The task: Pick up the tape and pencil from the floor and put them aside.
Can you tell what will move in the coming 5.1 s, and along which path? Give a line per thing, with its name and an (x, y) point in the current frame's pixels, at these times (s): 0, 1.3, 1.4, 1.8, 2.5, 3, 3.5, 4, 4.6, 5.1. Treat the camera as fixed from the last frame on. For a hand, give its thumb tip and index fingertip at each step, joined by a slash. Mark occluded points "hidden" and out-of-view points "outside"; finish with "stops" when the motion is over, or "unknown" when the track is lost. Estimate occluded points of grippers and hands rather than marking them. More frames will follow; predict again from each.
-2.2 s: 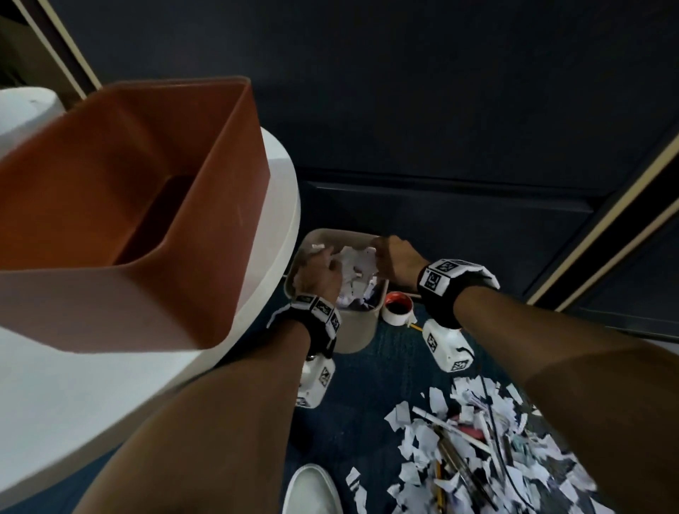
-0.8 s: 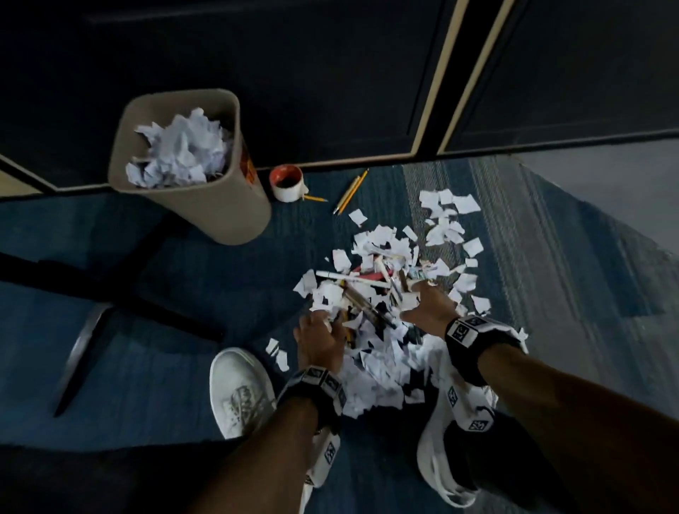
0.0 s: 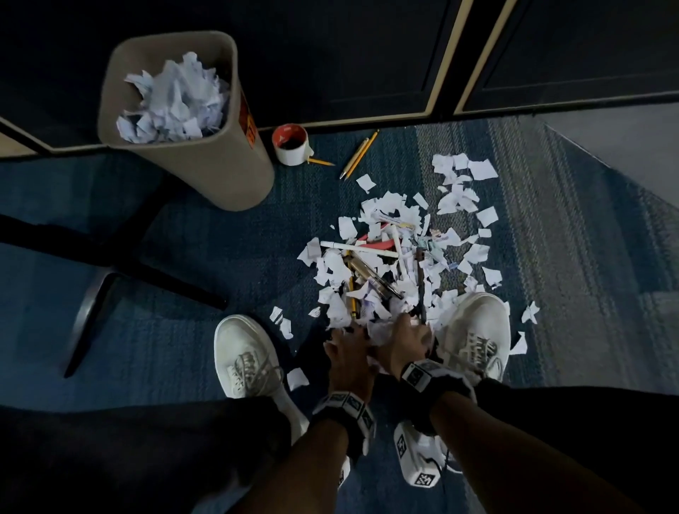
handful of white paper scraps: (377, 326) (352, 245) (352, 245) (345, 227) (284, 97) (162, 78) (166, 93) (183, 73) (178, 98) (178, 98)
left hand: (381, 367)/(365, 329) (342, 278)/(336, 257) (339, 276)/(336, 260) (325, 260)/(315, 244) (271, 125)/(251, 114) (138, 86)/(129, 88) (194, 119)/(187, 115) (168, 66)/(169, 40) (167, 77)/(172, 86) (335, 95)/(318, 115)
right hand: (370, 347)/(399, 324) (362, 217)/(375, 194) (366, 218)/(367, 201) (382, 196)/(391, 195) (319, 101)/(330, 92) (175, 71)/(185, 60) (181, 91)/(182, 88) (205, 46)/(174, 41) (247, 57)/(224, 43) (372, 130)/(366, 128)

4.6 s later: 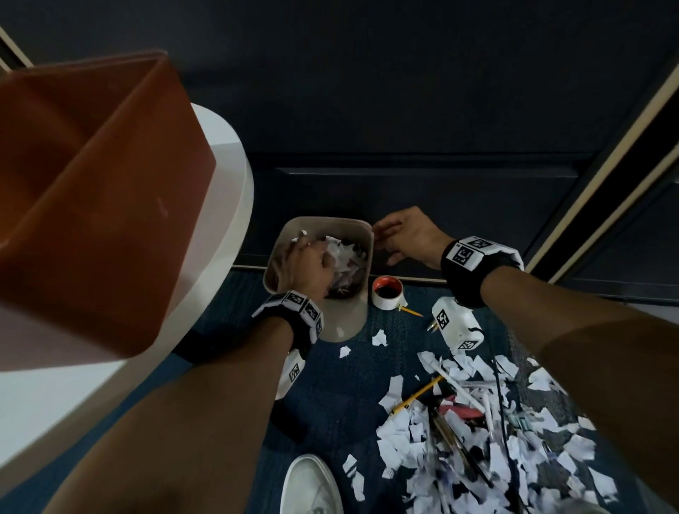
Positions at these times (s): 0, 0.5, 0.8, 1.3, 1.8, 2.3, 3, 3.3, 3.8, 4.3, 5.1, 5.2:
yellow pencil: (416, 394) (416, 394) (416, 394) (426, 385) (430, 368) (434, 340) (455, 351) (443, 345) (454, 335) (458, 298) (426, 297) (426, 297)
long white pen: (458, 389) (458, 389) (458, 389) (455, 379) (466, 359) (447, 361) (461, 362) (448, 354) (456, 346) (455, 302) (436, 310) (436, 310)
long white pen: hidden hidden hidden hidden (515, 416) (515, 416) (515, 416) (503, 419) (492, 383) (472, 311) (432, 311) (432, 311)
short white marker: hidden (491, 385) (491, 385) (489, 387) (488, 389) (487, 391) (483, 376) (476, 358) (466, 331) (458, 309) (426, 293) (426, 293)
left hand: (328, 254)/(326, 257) (455, 287)/(438, 298) (430, 348)/(420, 357) (426, 393)/(417, 386) (450, 383)/(442, 386) (454, 349)/(457, 371) (490, 366)/(487, 383) (466, 360)/(469, 380) (478, 358)/(476, 370) (465, 321)/(461, 320) (431, 359)/(432, 352) (441, 364)/(445, 363)
right hand: (388, 249)/(375, 239) (481, 314)/(474, 311) (497, 349)/(495, 348) (455, 398)/(464, 381) (483, 389)/(483, 382) (501, 410)/(502, 407) (493, 386)/(496, 386) (489, 401)/(509, 404) (489, 343)/(494, 352) (502, 345)/(501, 347) (488, 376)/(475, 374) (474, 377)/(464, 369)

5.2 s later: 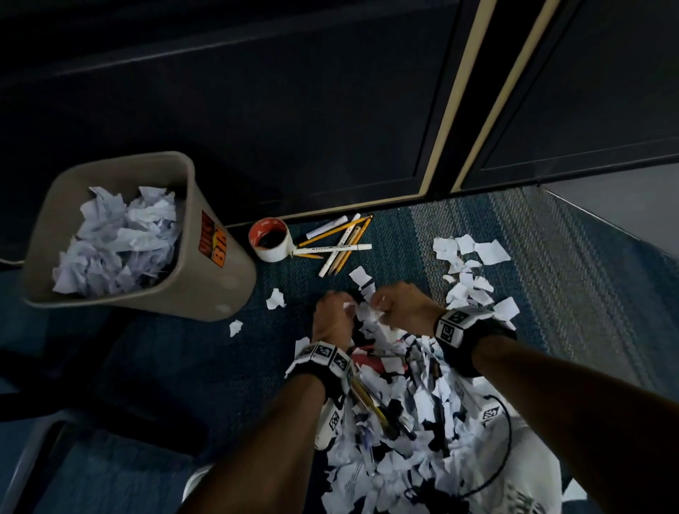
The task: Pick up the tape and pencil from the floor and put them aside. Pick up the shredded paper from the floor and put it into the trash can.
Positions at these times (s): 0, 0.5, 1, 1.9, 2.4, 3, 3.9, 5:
red stapler: (373, 360) (373, 360) (373, 360) (373, 360) (373, 360) (373, 360) (370, 363) (388, 349)
bunch of dark and gold pens: (369, 402) (369, 402) (369, 402) (369, 402) (369, 402) (369, 402) (349, 382) (342, 363)
handful of white paper scraps: (367, 312) (362, 304) (375, 336) (114, 214) (109, 247) stops
left hand: (351, 310)/(356, 306) (346, 303)/(349, 278) (356, 332)/(361, 334) (78, 221)/(85, 219) (48, 194)/(61, 182) (329, 387)/(328, 379) (360, 378)/(362, 404) (350, 375)/(347, 384)
right hand: (386, 317)/(375, 311) (376, 297)/(355, 282) (383, 348)/(377, 338) (146, 199)/(158, 186) (186, 184)/(158, 174) (383, 403)/(379, 409) (384, 383)/(377, 361) (391, 346)/(388, 342)

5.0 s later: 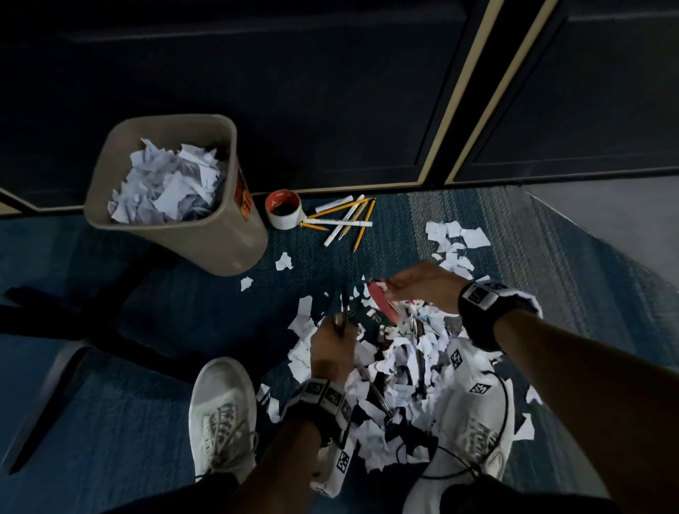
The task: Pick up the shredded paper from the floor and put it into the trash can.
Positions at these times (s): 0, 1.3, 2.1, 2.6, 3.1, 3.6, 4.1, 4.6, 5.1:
red stapler: (383, 302) (395, 273) (374, 235) stops
bunch of dark and gold pens: (341, 318) (341, 281) (326, 240) stops
handful of white paper scraps: hidden hidden hidden hidden hidden (386, 311) (386, 311) (389, 311) (410, 281)
left hand: (348, 324)/(345, 331) (350, 284)/(349, 295) (290, 279)/(273, 273) (312, 296)/(318, 300) (243, 287)/(248, 283) (343, 352)/(343, 351) (359, 388)/(332, 361) (350, 327)/(353, 320) (409, 303)/(398, 277)
right hand: (387, 296)/(384, 294) (396, 256)/(395, 272) (422, 249)/(430, 257) (340, 287)/(344, 298) (331, 301)/(325, 296) (391, 301)/(383, 297) (443, 344)/(433, 302) (442, 314)/(436, 307) (443, 273)/(456, 249)

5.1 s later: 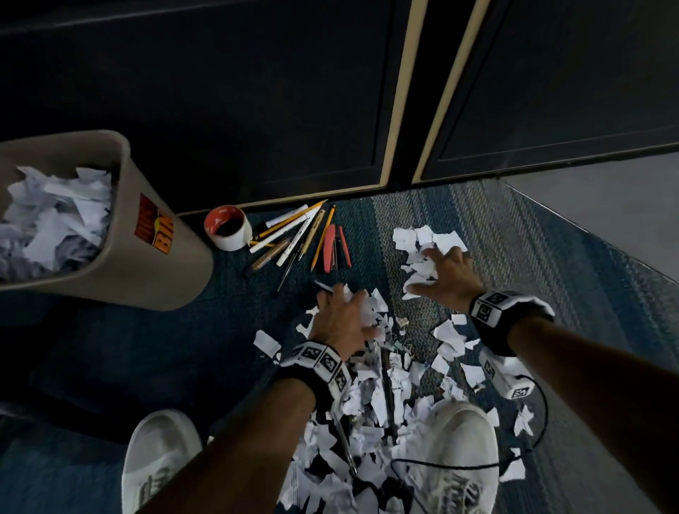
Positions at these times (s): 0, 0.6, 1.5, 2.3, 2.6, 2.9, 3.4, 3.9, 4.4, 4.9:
handful of white paper scraps: (382, 294) (384, 273) (345, 276) (29, 197) (38, 202) (32, 219) stops
handful of white paper scraps: hidden hidden hidden hidden hidden hidden (346, 465) (346, 465) (362, 467) (351, 470)
left hand: (374, 328)/(362, 296) (335, 301)/(337, 289) (307, 290)/(304, 281) outside outside outside (144, 231)/(147, 218) (310, 445)/(304, 431) outside/(297, 435) (313, 487)/(306, 481)
right hand: (413, 289)/(427, 257) (442, 252)/(445, 234) (384, 282)/(387, 280) (15, 194)/(42, 178) (52, 188)/(33, 155) (78, 152)/(53, 143) (191, 260)/(186, 245) (385, 457)/(388, 459) (398, 487)/(417, 393) (397, 465)/(399, 461)

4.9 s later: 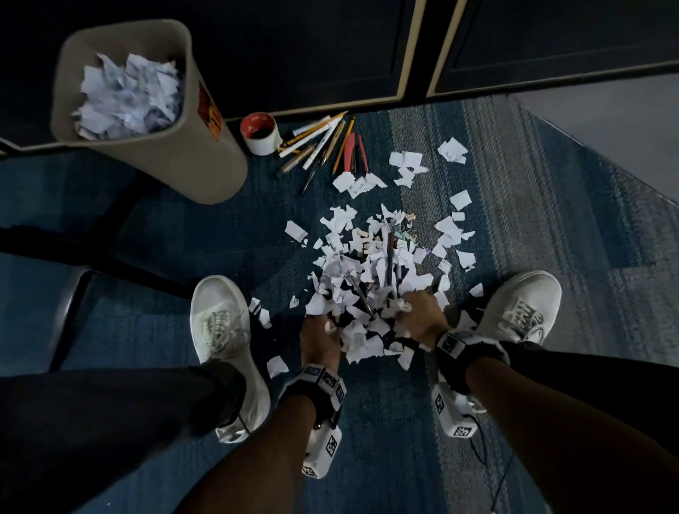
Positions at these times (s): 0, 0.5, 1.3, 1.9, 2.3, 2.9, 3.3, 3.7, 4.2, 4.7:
handful of white paper scraps: (366, 313) (368, 268) (345, 253) (213, 52) (143, 73) (160, 84) (128, 99) stops
left hand: (336, 330)/(330, 328) (343, 283)/(328, 265) (317, 254)/(307, 248) (171, 55)/(165, 59) (102, 58)/(100, 62) (149, 82)/(140, 50) (143, 114)/(142, 112) (122, 33)/(120, 28) (331, 155)/(332, 160) (304, 236)/(278, 219)
right hand: (401, 316)/(402, 314) (410, 266)/(411, 248) (379, 260)/(384, 236) (241, 65)/(251, 52) (156, 54)/(176, 56) (152, 59)/(175, 62) (169, 70)/(151, 75) (214, 60)/(210, 60) (394, 198)/(405, 198) (395, 174)/(410, 155)

